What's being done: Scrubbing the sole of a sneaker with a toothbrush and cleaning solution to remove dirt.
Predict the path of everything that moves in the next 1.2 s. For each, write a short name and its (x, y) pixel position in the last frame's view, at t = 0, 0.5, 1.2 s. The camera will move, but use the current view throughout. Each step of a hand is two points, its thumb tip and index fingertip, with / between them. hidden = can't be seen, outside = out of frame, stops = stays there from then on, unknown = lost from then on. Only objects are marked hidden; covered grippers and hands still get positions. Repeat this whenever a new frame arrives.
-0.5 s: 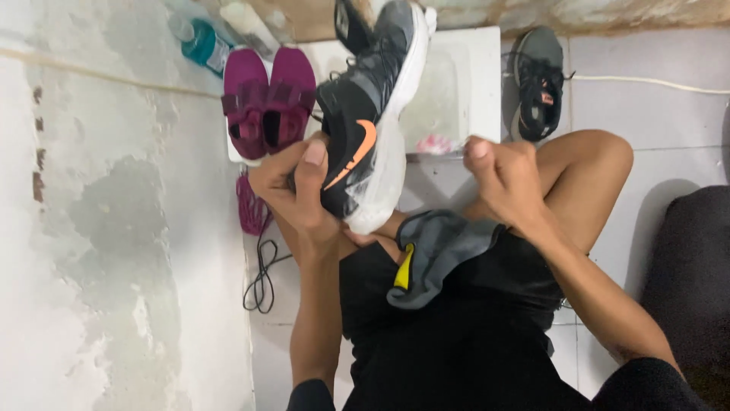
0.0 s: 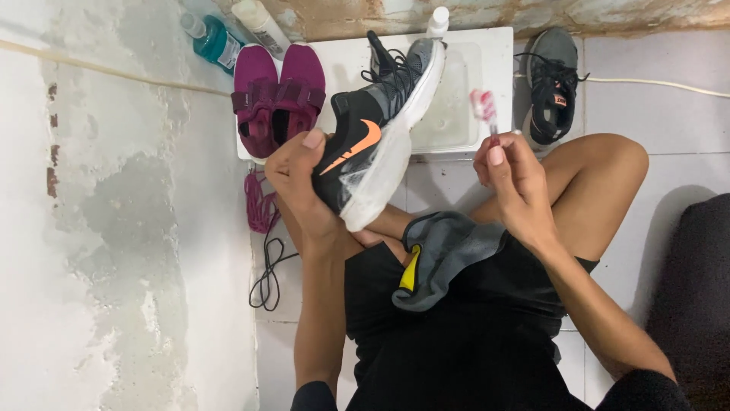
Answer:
black and gray sneaker with orange swoosh: (374, 131) (393, 124) (383, 123)
pink and white toothbrush: (490, 123) (434, 152) (477, 127)
left hand: (320, 134)/(318, 183) (306, 128)/(318, 152) (418, 170)/(376, 114)
right hand: (495, 147)/(478, 155) (444, 178)/(436, 180) (493, 154)/(467, 162)

